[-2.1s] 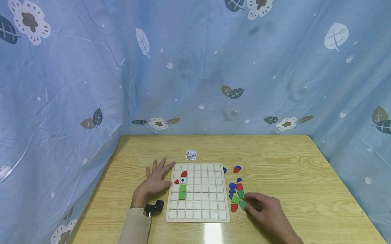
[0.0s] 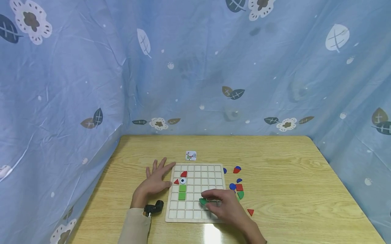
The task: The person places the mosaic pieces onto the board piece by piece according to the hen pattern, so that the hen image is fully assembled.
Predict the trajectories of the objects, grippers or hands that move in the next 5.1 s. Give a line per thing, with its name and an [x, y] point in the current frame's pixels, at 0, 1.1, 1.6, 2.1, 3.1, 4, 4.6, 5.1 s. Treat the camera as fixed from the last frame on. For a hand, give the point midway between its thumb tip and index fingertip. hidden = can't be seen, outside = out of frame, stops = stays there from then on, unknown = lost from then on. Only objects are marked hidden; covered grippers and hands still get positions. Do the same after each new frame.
dark green quarter-circle tile: [203, 202] [182, 204] stops
right hand: [205, 202] [180, 206] [179, 206] [187, 205] [244, 205] [237, 202] stops

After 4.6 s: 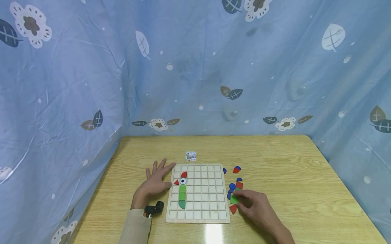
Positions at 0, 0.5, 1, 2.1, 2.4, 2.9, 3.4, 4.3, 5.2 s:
light green square tile: [234, 200] [235, 199] [221, 198] [189, 205] stops
right hand: [236, 202] [238, 200] [225, 199] [190, 205] [189, 205] [190, 204] [221, 197] [240, 198] [240, 196]

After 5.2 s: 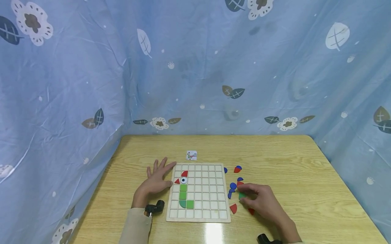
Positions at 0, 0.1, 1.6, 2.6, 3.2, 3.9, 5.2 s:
dark green quarter-circle tile: [242, 196] [242, 196] [201, 204] [197, 203] stops
right hand: [241, 196] [241, 196] [198, 206] [196, 204] [233, 206] [234, 208] [237, 206]

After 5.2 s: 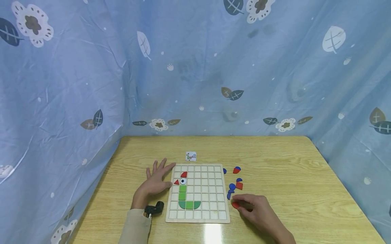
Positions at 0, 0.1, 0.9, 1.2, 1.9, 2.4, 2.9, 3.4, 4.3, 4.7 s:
red quarter-circle tile: [235, 205] [234, 204] [208, 194] [196, 194] [191, 195] stops
right hand: [237, 207] [235, 206] [209, 195] [196, 195] [187, 196] [186, 196] [191, 195] [211, 195] [243, 191] [242, 187]

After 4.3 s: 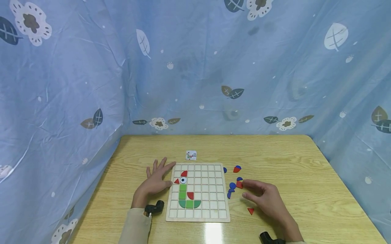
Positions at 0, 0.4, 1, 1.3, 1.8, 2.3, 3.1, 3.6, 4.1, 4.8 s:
red square tile: [239, 184] [239, 185] [239, 185] [238, 186] [216, 192] [200, 195] stops
right hand: [244, 190] [243, 186] [242, 185] [240, 187] [219, 192] [202, 195] [198, 195] [216, 182] [235, 173] [236, 174]

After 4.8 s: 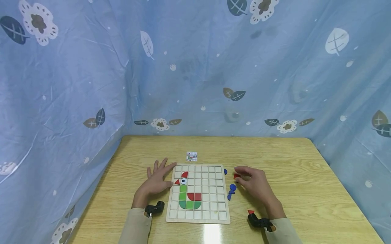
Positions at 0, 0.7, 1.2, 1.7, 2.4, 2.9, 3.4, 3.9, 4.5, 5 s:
red quarter-circle tile: [236, 176] [235, 177] [227, 184] [211, 195] [205, 196] stops
right hand: [237, 176] [234, 175] [226, 184] [209, 196] [204, 196] [203, 195] [219, 193] [248, 205] [248, 209] [244, 206]

